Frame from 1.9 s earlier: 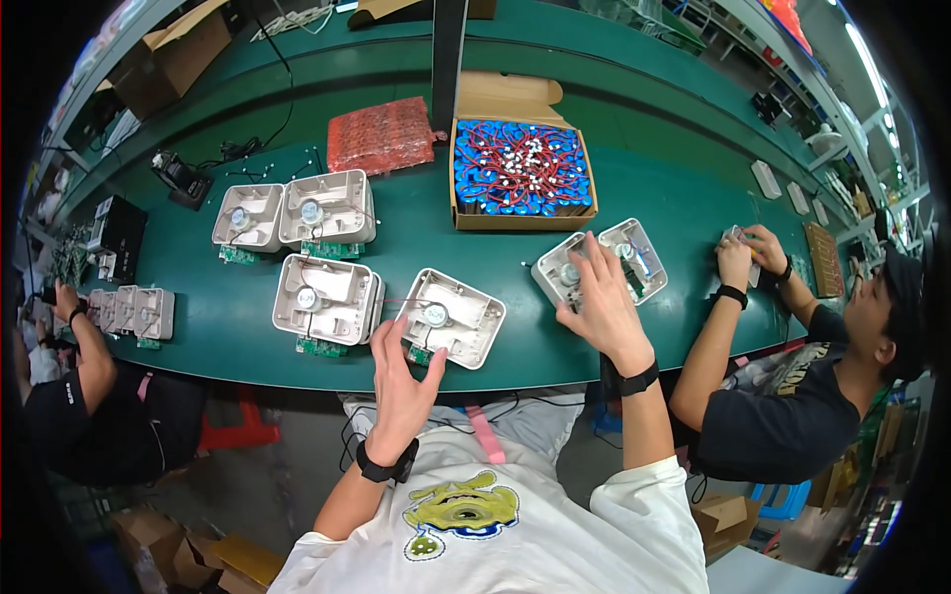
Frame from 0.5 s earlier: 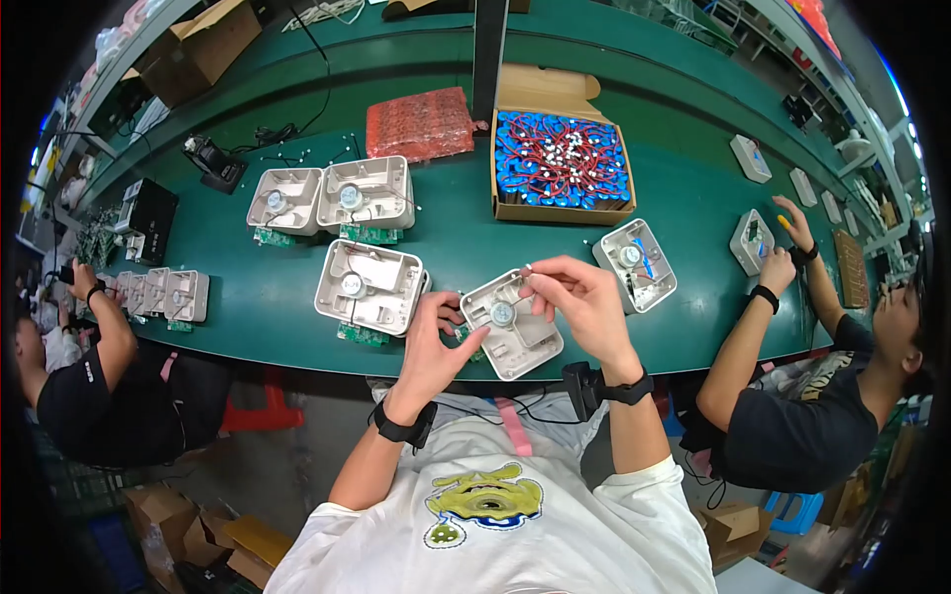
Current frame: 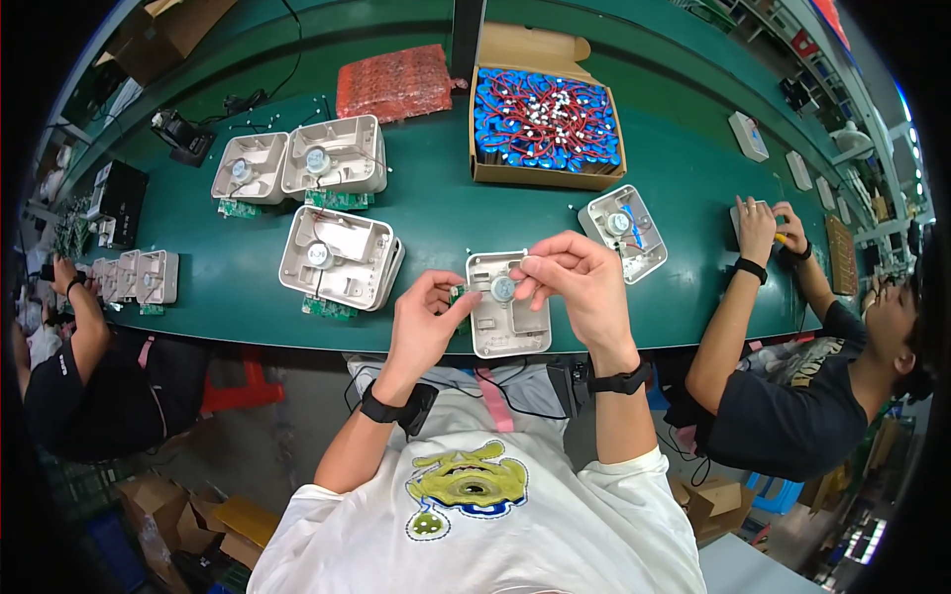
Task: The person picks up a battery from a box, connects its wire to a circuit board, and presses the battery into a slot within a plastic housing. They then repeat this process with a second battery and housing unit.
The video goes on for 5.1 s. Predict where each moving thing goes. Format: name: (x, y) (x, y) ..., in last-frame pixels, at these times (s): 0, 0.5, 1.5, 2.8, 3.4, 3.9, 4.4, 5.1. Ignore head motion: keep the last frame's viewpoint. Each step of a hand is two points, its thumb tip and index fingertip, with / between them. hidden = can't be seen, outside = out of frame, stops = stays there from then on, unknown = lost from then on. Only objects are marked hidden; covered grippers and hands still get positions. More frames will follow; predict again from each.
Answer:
blue battery with red wire: hidden hidden hidden hidden (529, 167) (550, 238) (531, 269) hidden
right hand: (530, 259)/(524, 251) (536, 259)/(529, 259) (489, 296)/(491, 297) (561, 168)/(560, 156) (585, 150)/(584, 140) (597, 208)/(589, 197) (564, 242)/(552, 231) (491, 300)/(496, 292)

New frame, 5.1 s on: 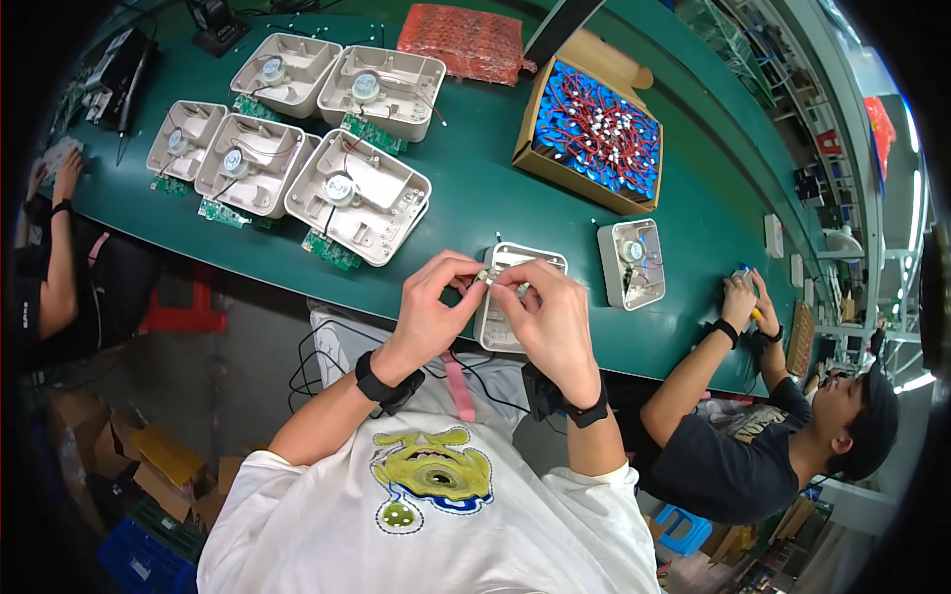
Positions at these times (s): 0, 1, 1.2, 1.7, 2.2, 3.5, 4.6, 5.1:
white plastic housing with speaker: (519, 296) (519, 296) (519, 296) (524, 294) (603, 267) (674, 262) stops
white plastic housing with speaker: (358, 196) (358, 196) (358, 196) (358, 196) (358, 196) (503, 256) (554, 258) (568, 272)
white plastic housing with speaker: (417, 225) (417, 225) (417, 225) (417, 225) hidden (469, 276) (508, 280) (508, 280)
white plastic housing with speaker: (250, 163) (250, 163) (250, 163) (250, 163) (250, 163) (359, 205) (382, 226) (382, 226)
white plastic housing with speaker: (186, 140) (186, 140) (186, 140) (186, 140) (186, 140) (282, 165) stops
blue battery with red wire: hidden (532, 298) (532, 298) (543, 289) (618, 264) (684, 262) stops
green circuit board: (480, 278) (484, 275) (482, 293) (511, 327) hidden hidden hidden hidden
green circuit board: (331, 251) (331, 251) (331, 251) (331, 251) (331, 251) (487, 318) (514, 271) (528, 262)
green circuit board: (223, 214) (223, 214) (223, 214) (223, 214) (223, 214) (331, 256) (341, 277) (341, 277)
left hand: (481, 283)/(481, 267) (486, 281)/(490, 264) (489, 295)/(487, 284) (489, 331)/(498, 305) (297, 235)/(274, 214) (243, 161)/(226, 155) (505, 255)/(491, 242) (517, 270)/(510, 252)
right hand: (502, 290)/(508, 283) (557, 295)/(574, 267) (514, 359)/(548, 307) (492, 348)/(556, 306) (591, 318)/(638, 296) (544, 252)/(545, 237) (638, 259)/(630, 244) (635, 249)/(620, 241)

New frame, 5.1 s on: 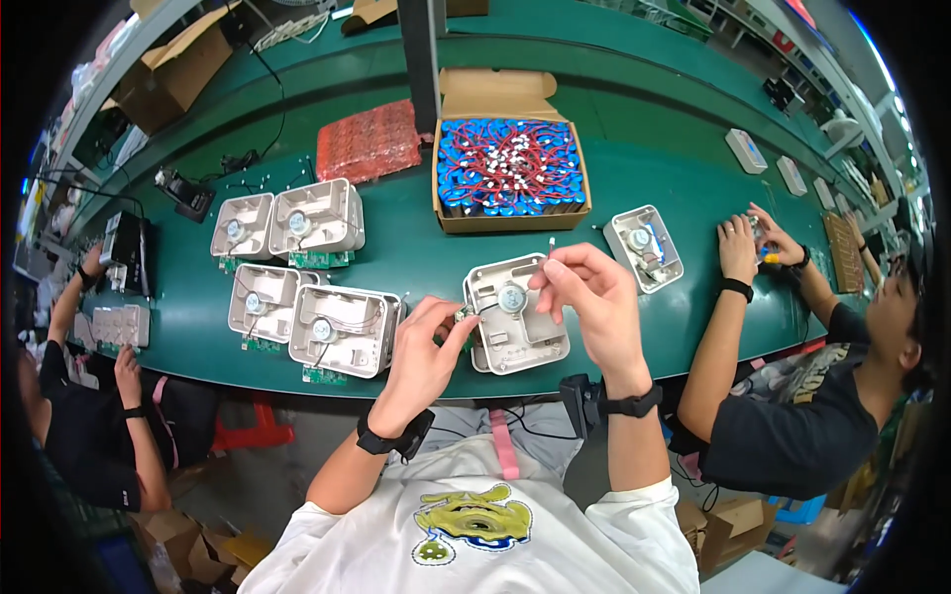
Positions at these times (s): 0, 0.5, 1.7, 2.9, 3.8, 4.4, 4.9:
right hand: (550, 265)/(539, 263) (502, 315)/(503, 309) (501, 312)/(499, 309) (575, 209)/(566, 205) (488, 305)/(491, 300) stops

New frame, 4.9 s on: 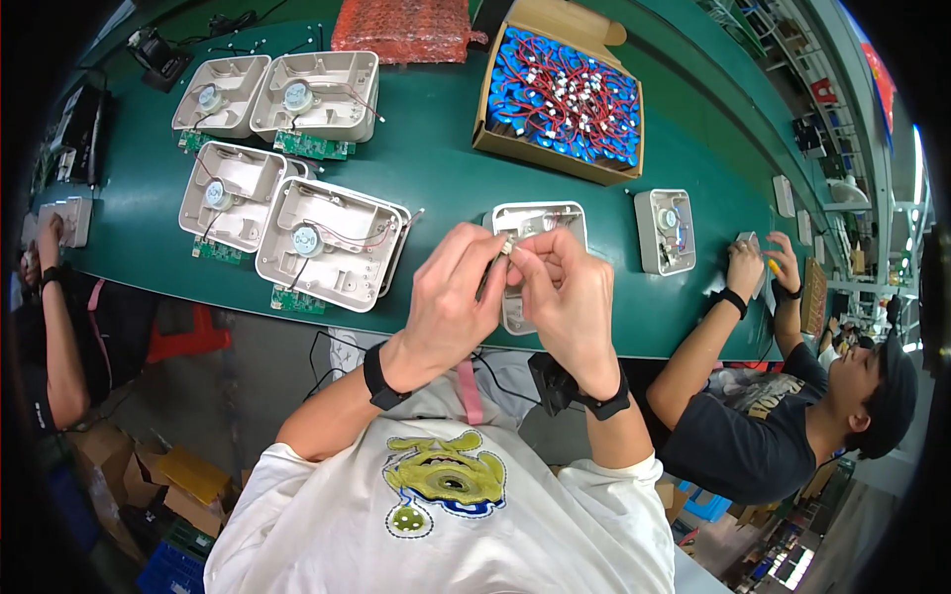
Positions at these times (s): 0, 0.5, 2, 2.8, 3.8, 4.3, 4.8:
white plastic housing with speaker: (536, 255) (538, 244) (607, 215) stops
blue battery with red wire: hidden (556, 253) (634, 242) stops
green circuit board: hidden (471, 240) (470, 262) (479, 260) stops
left hand: (502, 262)/(502, 239) (523, 296)/(530, 265) (471, 261)/(467, 252) (480, 273)/(480, 251) stops
right hand: (516, 248)/(515, 249) (501, 306)/(572, 232) (552, 269)/(556, 261) (496, 264)/(504, 263) (503, 256)/(505, 251) (551, 132)/(553, 121) (598, 92)/(588, 89)

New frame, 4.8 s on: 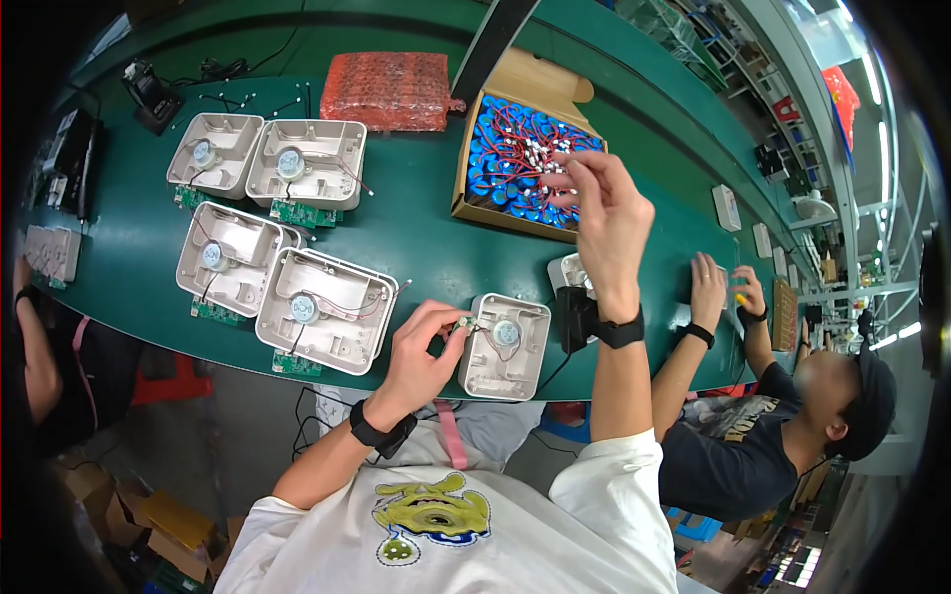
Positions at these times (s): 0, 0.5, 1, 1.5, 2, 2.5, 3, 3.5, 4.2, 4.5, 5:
white plastic housing with speaker: (504, 347) (504, 347) (504, 347) (504, 347) (504, 347) (504, 347) (504, 347) (504, 347) (583, 288) (621, 271) (622, 276)
white plastic housing with speaker: (324, 310) (324, 310) (324, 310) (324, 310) (324, 310) (324, 310) (324, 310) (324, 310) (324, 310) (324, 310) (370, 313)
blue battery with red wire: hidden (499, 216) (519, 328) (526, 340) (487, 367) (482, 362) (493, 349) (530, 325) (610, 275) (645, 257) hidden
green circuit board: (461, 327) (461, 326) (463, 324) (462, 325) (473, 325) (470, 323) (456, 312) (486, 359) hidden hidden hidden
green circuit board: (296, 364) (296, 364) (296, 364) (296, 364) (296, 364) (296, 364) (296, 364) (296, 364) (296, 364) (296, 364) (357, 370)
right hand: (568, 164)/(558, 160) (608, 154)/(592, 143) (603, 296)/(590, 273) (561, 313)/(559, 308) (486, 331)/(489, 333) (490, 329)/(492, 326) (503, 352)/(509, 333) (525, 360)/(550, 318) (567, 318)/(597, 279) (610, 296)/(644, 263) (409, 335)/(398, 295)

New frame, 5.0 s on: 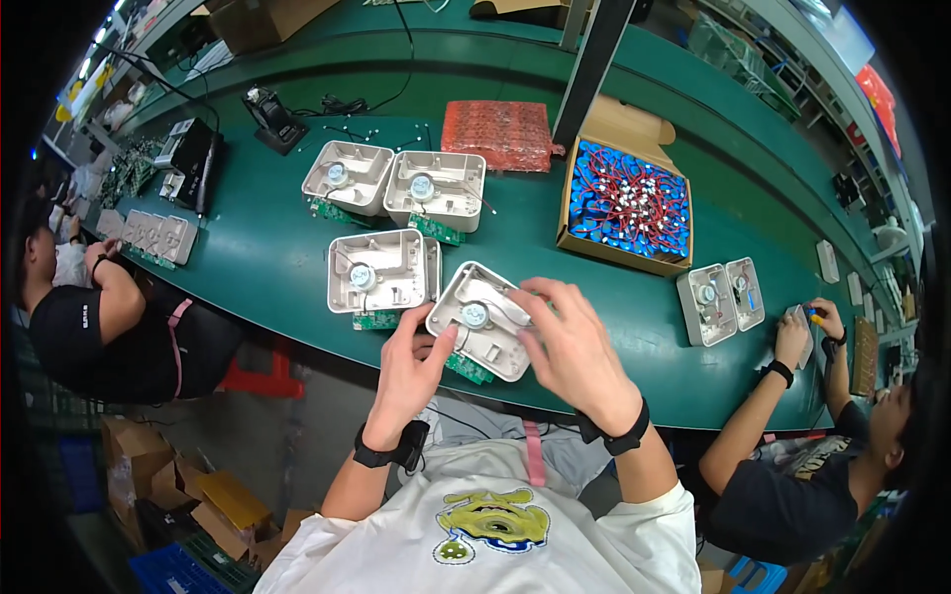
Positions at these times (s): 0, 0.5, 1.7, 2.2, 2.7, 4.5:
white plastic housing with speaker: (484, 319) (532, 345) (549, 347) stops
green circuit board: (467, 367) (487, 367) (504, 330) (507, 334) (514, 332) hidden
left hand: (453, 332)/(437, 308) (484, 328)/(465, 287) (508, 341)/(506, 322) (506, 343)/(509, 320) (508, 343)/(515, 321) unknown
right hand: (516, 341)/(511, 304) (590, 327)/(587, 325) (542, 341)/(547, 339) (530, 336)/(536, 332) (529, 334)/(535, 331) (680, 165)/(672, 158)

